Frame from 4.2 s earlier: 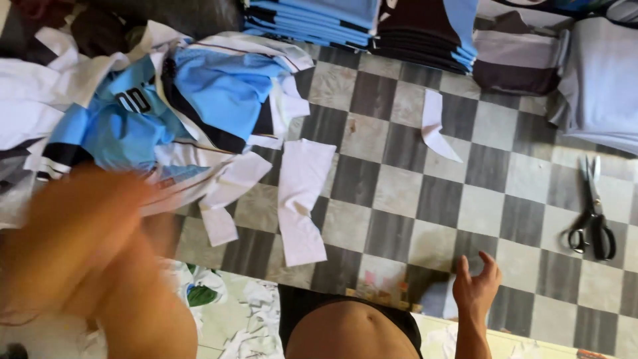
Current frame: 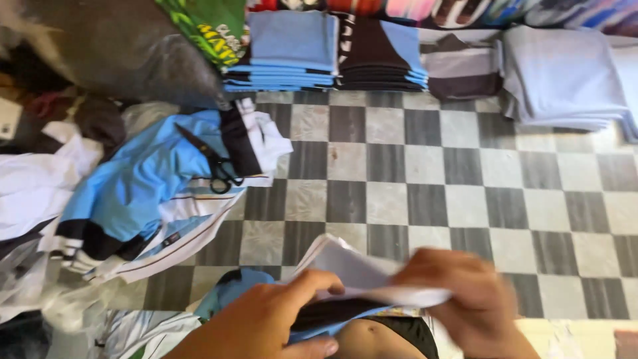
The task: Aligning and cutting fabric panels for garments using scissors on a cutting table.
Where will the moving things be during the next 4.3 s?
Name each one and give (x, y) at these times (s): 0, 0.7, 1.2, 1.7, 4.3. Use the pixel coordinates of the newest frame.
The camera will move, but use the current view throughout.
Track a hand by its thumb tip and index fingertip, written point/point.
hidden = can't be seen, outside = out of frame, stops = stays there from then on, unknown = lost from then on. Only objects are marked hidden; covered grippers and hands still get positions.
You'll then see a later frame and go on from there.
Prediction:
light blue printed jersey panel: (334, 289) (419, 254) (453, 241) (455, 216) (471, 240)

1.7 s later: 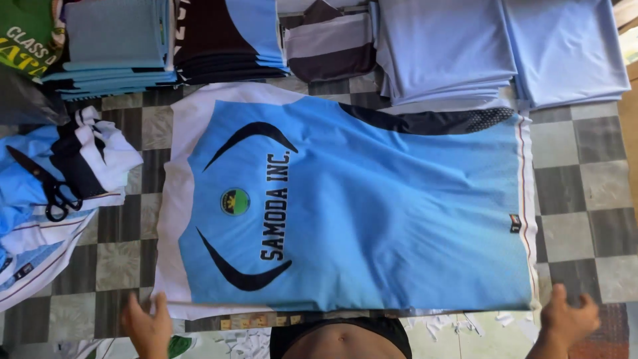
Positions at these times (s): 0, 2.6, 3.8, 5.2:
light blue printed jersey panel: (349, 204) (348, 233) (351, 223) (355, 222)
left hand: (160, 284)/(132, 287) (127, 343)/(124, 331) (179, 329)/(181, 325) (219, 333)/(221, 317)
right hand: (556, 276)/(577, 283) (628, 335)/(623, 338) (583, 327)/(597, 330) (611, 332)/(629, 336)

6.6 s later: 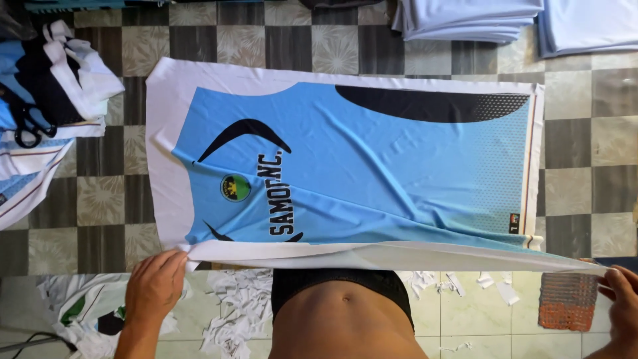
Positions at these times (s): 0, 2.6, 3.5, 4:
light blue printed jersey panel: (349, 168) (363, 143) (380, 167) (356, 186)
left hand: (184, 262)/(184, 252) (171, 74)/(154, 55) (197, 208)/(168, 197) (167, 140)/(169, 132)
right hand: (611, 267)/(609, 261) (554, 106)/(561, 128) (521, 184)/(544, 174) (563, 156)/(570, 155)

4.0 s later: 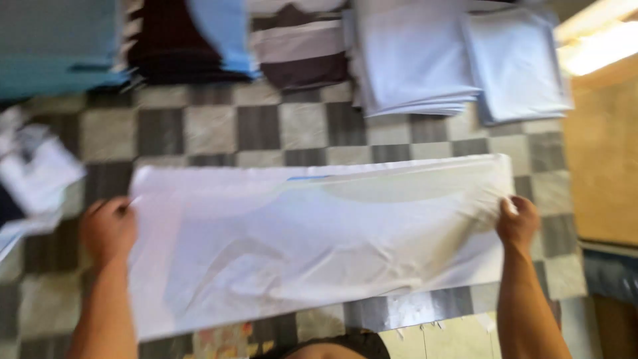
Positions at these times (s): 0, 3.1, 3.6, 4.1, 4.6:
light blue printed jersey panel: (324, 239) (354, 225) (352, 222) (343, 215) (341, 211)
left hand: (126, 208)/(128, 199) (134, 158)/(132, 154) (137, 151)/(135, 147) (176, 174)/(158, 156) (190, 204)/(166, 180)

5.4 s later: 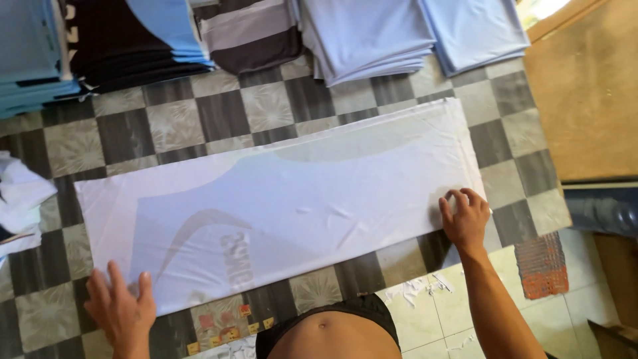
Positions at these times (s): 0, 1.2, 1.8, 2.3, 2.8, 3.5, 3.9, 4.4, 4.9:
black tailor's scissors: outside outside outside (157, 355) outside outside (168, 358) (163, 353) (169, 353)
light blue printed jersey panel: (289, 209) (303, 199) (303, 199) (303, 199) (303, 199) (291, 206) (287, 211) (292, 210) (289, 206)
left hand: (145, 273)/(111, 264) (28, 309)/(17, 305) outside outside (161, 316)/(176, 311) (125, 327)/(123, 322) stops
right hand: (444, 198)/(455, 187) (317, 246)/(321, 237) (178, 297)/(184, 289) outside outside outside outside outside outside

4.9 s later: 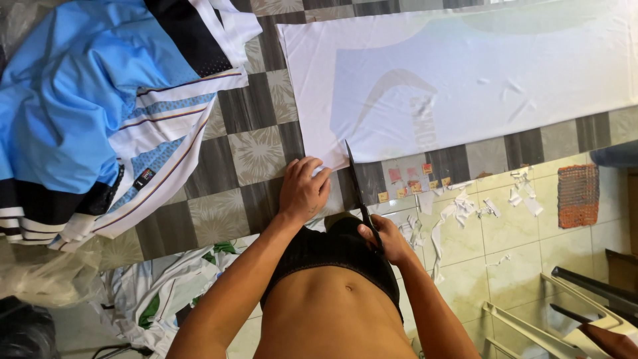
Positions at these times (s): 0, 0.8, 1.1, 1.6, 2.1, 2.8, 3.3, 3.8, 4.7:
black tailor's scissors: (362, 202) (372, 192) (373, 189) (368, 179) (366, 174) (362, 163) (357, 154) (352, 148) (335, 160)
light blue printed jersey panel: (469, 78) (468, 74) (467, 72) (464, 73) (466, 72) (464, 72) (460, 73) (458, 78) (455, 84)
left hand: (327, 177)/(329, 170) (326, 176)/(329, 169) (326, 176)/(328, 170) (326, 177)/(327, 169) (326, 177)/(327, 169) (325, 176)/(326, 170) (324, 177)/(326, 169) (325, 173)/(322, 166) (314, 131)/(313, 103)
right hand: (357, 227)/(366, 235) (371, 223)/(384, 228) (374, 222)/(387, 226) (364, 209)/(374, 215) (367, 203)/(379, 209) (368, 192)/(385, 195) (360, 178)/(376, 182) (353, 172)/(368, 183) (321, 186)/(328, 206)

